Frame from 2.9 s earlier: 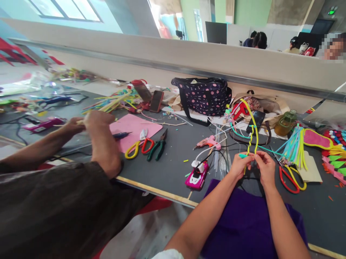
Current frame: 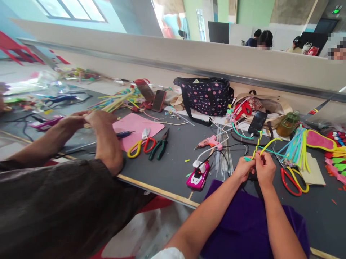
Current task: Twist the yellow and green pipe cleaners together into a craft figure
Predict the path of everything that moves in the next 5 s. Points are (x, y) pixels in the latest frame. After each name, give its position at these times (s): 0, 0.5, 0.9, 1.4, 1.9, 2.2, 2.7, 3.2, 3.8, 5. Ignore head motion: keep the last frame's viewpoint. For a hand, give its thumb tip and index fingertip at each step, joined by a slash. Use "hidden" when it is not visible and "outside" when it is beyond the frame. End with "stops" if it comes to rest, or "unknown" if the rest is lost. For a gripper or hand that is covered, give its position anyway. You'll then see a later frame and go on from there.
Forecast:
yellow and green pipe cleaner figure: (255, 151) (250, 151) (249, 149) (253, 151) (249, 150) (248, 149) (250, 149) (251, 150) (258, 151) (257, 151)
left hand: (261, 160)/(258, 163) (256, 160)/(256, 157) (255, 158)/(254, 156) (258, 160)/(258, 158) (256, 157)/(256, 156) (256, 158)/(255, 155) (257, 160)/(257, 157) (258, 160)/(258, 158) (255, 156)/(255, 155) (248, 152)/(252, 153)
right hand: (257, 155)/(257, 154) (264, 157)/(261, 156) (263, 159)/(264, 160) (262, 154)/(261, 153) (259, 154)/(258, 155) (260, 153)/(260, 154) (261, 154)/(261, 155) (259, 154)/(259, 154) (265, 153)/(263, 154) (263, 155)/(261, 156)

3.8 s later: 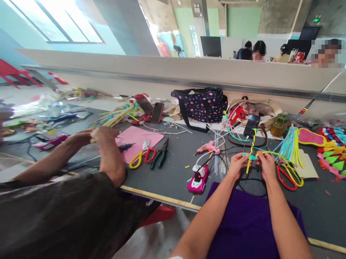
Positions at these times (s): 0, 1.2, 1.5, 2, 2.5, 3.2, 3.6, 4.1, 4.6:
yellow and green pipe cleaner figure: (252, 151) (251, 151) (252, 150) (251, 150) (251, 150) (250, 151) (250, 150) (246, 151) (243, 152)
left hand: (249, 156)/(250, 155) (242, 153)/(247, 153) (239, 152)/(240, 151) (243, 153)/(243, 150) (244, 154)/(243, 154) (245, 155)/(244, 156) (247, 156)/(246, 156) (249, 156)/(251, 154) (249, 156)/(249, 155)
right hand: (259, 152)/(258, 154) (257, 154)/(256, 156) (258, 154)/(257, 156) (258, 154)/(257, 154) (258, 153)/(256, 154) (254, 156)/(254, 155) (252, 157)/(252, 157) (252, 156)/(251, 157) (257, 153)/(255, 154)

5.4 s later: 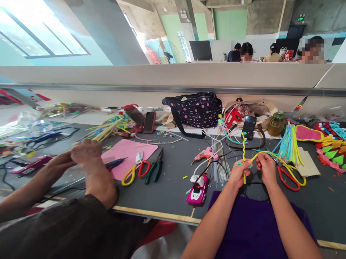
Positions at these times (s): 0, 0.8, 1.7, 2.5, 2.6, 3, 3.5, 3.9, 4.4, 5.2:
yellow and green pipe cleaner figure: (244, 157) (243, 155) (244, 156) (247, 154) (247, 154) (249, 155) (252, 155) (254, 155) (246, 156) (246, 154)
left hand: (251, 162)/(250, 162) (251, 161)/(249, 159) (252, 163)/(250, 162) (253, 162)/(249, 153) (253, 162)/(248, 152) (254, 162)/(249, 151) (257, 165)/(252, 154) (256, 166)/(257, 160) (252, 163)/(252, 160) (251, 162)/(251, 160)
right hand: (258, 155)/(257, 158) (254, 159)/(252, 158) (253, 160)/(251, 160) (252, 161)/(249, 156) (251, 160)/(249, 156) (253, 159)/(251, 159) (255, 159)/(254, 156) (255, 157)/(256, 159) (262, 154)/(259, 156) (255, 157)/(255, 157)

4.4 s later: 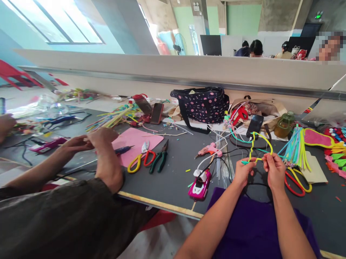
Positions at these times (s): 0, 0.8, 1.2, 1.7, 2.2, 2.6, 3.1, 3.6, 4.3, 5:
left hand: (257, 163)/(256, 160) (256, 162)/(256, 160) (256, 162)/(256, 160) (256, 162)/(256, 159) (257, 163)/(257, 160) (258, 164)/(256, 161) (255, 161)/(256, 160) (255, 162)/(255, 160) (252, 158)/(253, 157) (253, 159)/(254, 157)
right hand: (268, 155)/(265, 157) (261, 157)/(260, 157) (258, 157)/(258, 158) (259, 157)/(259, 158) stops

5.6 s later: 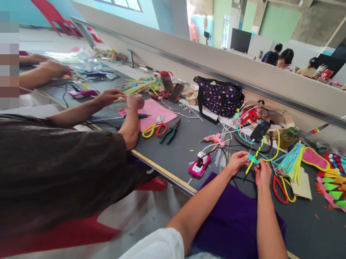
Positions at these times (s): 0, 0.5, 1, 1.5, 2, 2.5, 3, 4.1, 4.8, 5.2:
yellow and green pipe cleaner figure: (256, 155) (253, 154) (253, 156) (253, 153) (254, 152) (253, 154) (251, 154) (251, 155) (251, 155) (248, 155)
left hand: (248, 157)/(249, 155) (245, 155)/(244, 156) (247, 159)/(247, 159) (246, 156)/(245, 157) (248, 156)/(247, 156) (252, 160)/(254, 160) (250, 158)/(250, 161) (247, 157)/(250, 158) (249, 157)/(249, 158) (252, 159)/(251, 160)
right hand: (260, 159)/(261, 161) (253, 163)/(255, 162) (255, 162)/(255, 161) (254, 160)/(254, 161) (256, 159)/(255, 159) (254, 161)/(254, 159) (253, 160)/(254, 160) (255, 159)/(254, 161) (255, 159)/(254, 161) (258, 159)/(254, 161)

